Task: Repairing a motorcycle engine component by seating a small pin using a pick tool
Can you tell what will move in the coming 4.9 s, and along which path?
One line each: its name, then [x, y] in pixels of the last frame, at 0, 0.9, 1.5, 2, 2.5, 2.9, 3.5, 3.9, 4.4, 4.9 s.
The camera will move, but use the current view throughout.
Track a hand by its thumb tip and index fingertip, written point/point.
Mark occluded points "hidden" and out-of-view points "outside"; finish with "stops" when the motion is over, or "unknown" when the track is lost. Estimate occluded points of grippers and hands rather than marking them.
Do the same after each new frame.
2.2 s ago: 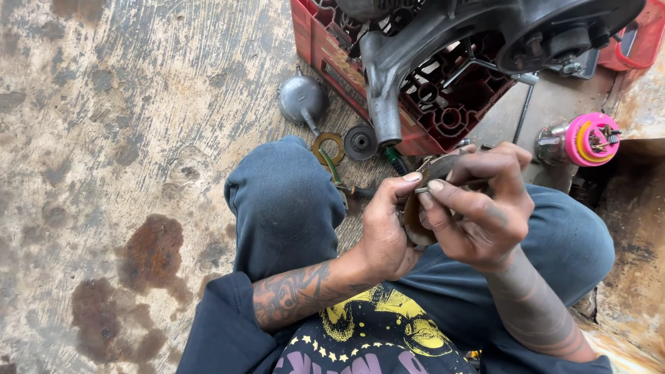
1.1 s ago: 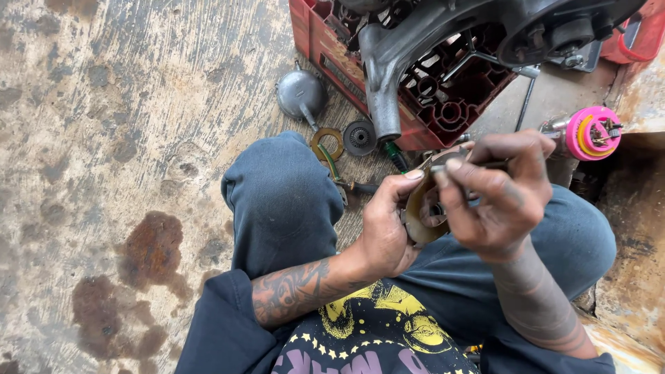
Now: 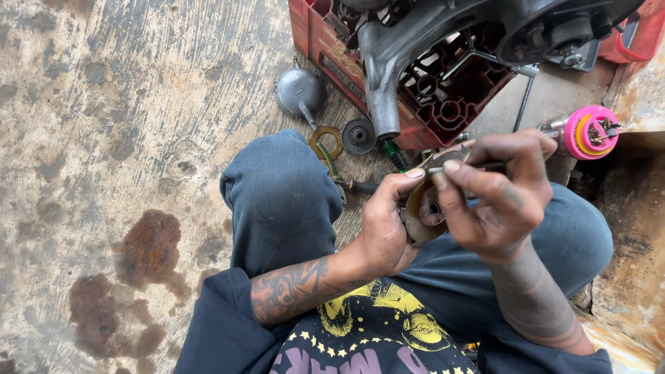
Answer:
thin metal pick tool: [473, 166] [472, 169] [465, 178] [471, 172] [479, 167] [475, 177] [485, 169] [479, 172] [484, 168] [483, 167]

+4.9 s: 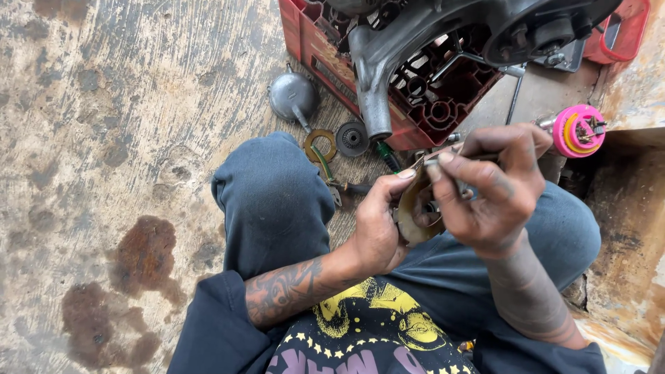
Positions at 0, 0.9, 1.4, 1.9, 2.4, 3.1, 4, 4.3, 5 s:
tabbed metal clutch plate ring: [431, 197] [453, 220] [456, 227] [452, 232] [438, 209] [433, 210] [435, 202] [409, 212] [382, 213]
thin metal pick tool: [468, 159] [530, 134] [549, 145] [559, 142] [480, 151] [474, 180] [498, 167] [483, 169] [439, 191]
left hand: [410, 170]/[432, 174] [428, 194]/[481, 181] [428, 192]/[484, 185] [425, 196]/[484, 185] [409, 157]/[466, 181] [445, 197]/[439, 181] [418, 200]/[431, 145] [410, 231]/[420, 146] [387, 250]/[404, 152]
right hand: [431, 167]/[437, 166] [519, 136]/[532, 127] [547, 149]/[549, 134] [557, 148]/[560, 131] [487, 159]/[451, 142] [463, 175]/[451, 179] [481, 168]/[471, 165] [473, 180]/[452, 168] [450, 203]/[462, 194]

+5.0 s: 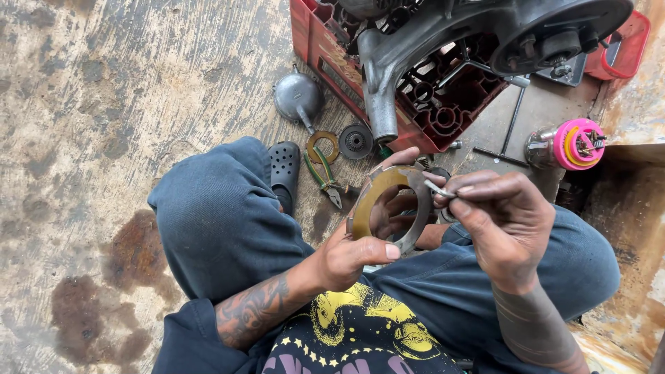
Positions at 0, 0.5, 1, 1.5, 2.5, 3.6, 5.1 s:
tabbed metal clutch plate ring: [391, 212] [402, 219] [407, 224] [407, 228] [406, 230] [406, 235] [396, 232]
thin metal pick tool: [447, 193] [457, 189] [459, 198] [458, 208] [449, 210] [445, 213] [497, 225]
left hand: [396, 249]/[414, 152] [404, 254]/[432, 164] [414, 261]/[437, 168] [414, 267]/[436, 174] [415, 261]/[435, 181] [419, 266]/[441, 185] [374, 232]/[435, 179]
right hand: [457, 205]/[470, 197] [451, 192]/[456, 180] [454, 199]/[460, 191] [449, 205]/[458, 199] [446, 211]/[452, 202] [442, 213]/[450, 203] [511, 235]/[537, 232]

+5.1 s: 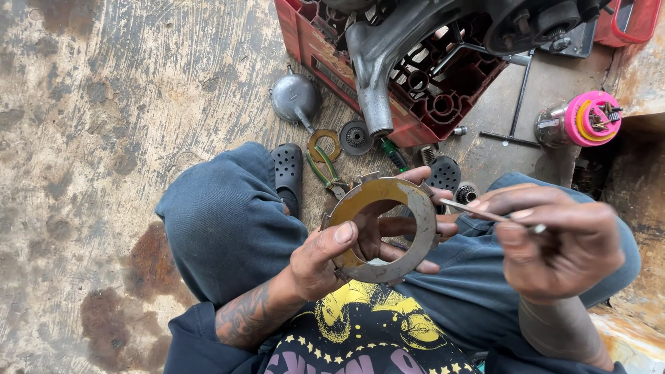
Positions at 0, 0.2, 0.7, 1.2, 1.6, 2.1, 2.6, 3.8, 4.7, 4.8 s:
tabbed metal clutch plate ring: [380, 230] [380, 230] [385, 232] [380, 234] [382, 234] [381, 234] [382, 234] [348, 237] [294, 212] [293, 209]
thin metal pick tool: [488, 215] [456, 213] [461, 209] [449, 206] [450, 206] [449, 205] [445, 206] [519, 207] [365, 194] [361, 191]
left hand: [350, 233]/[422, 172] [353, 237]/[423, 172] [370, 257]/[426, 172] [367, 264]/[427, 175] [373, 269]/[424, 178] [377, 273]/[423, 179] [384, 275]/[423, 178] [328, 233]/[366, 179] [285, 208]/[290, 170] [319, 215]/[291, 168]
right hand: [503, 225]/[530, 219] [462, 218]/[483, 216] [457, 210]/[460, 201] [453, 209]/[459, 202] [451, 208]/[461, 200] [452, 205]/[459, 201] [446, 207]/[452, 202] [503, 199]/[519, 193] [354, 194]/[351, 185] [349, 191]/[347, 182]

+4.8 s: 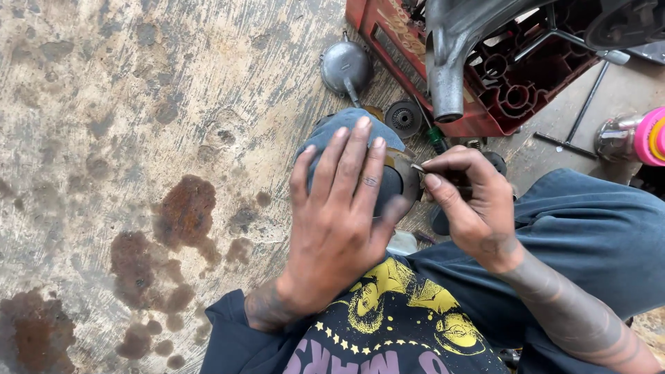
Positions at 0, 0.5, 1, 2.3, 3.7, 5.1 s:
tabbed metal clutch plate ring: [376, 188] [373, 188] [372, 172] [367, 174] [373, 174] [372, 171]
thin metal pick tool: [443, 179] [435, 185] [435, 193] [414, 176] [418, 171] [419, 169]
left hand: [404, 198]/[383, 144] [417, 221]/[396, 143] [406, 191]/[399, 142] [402, 190]/[391, 146] [409, 190]/[397, 145] [408, 191]/[398, 142]
right hand: [429, 177]/[429, 167] [422, 181]/[422, 172] [422, 190]/[428, 182] [414, 191]/[414, 173] [421, 185]/[420, 169] [420, 185]/[420, 168]

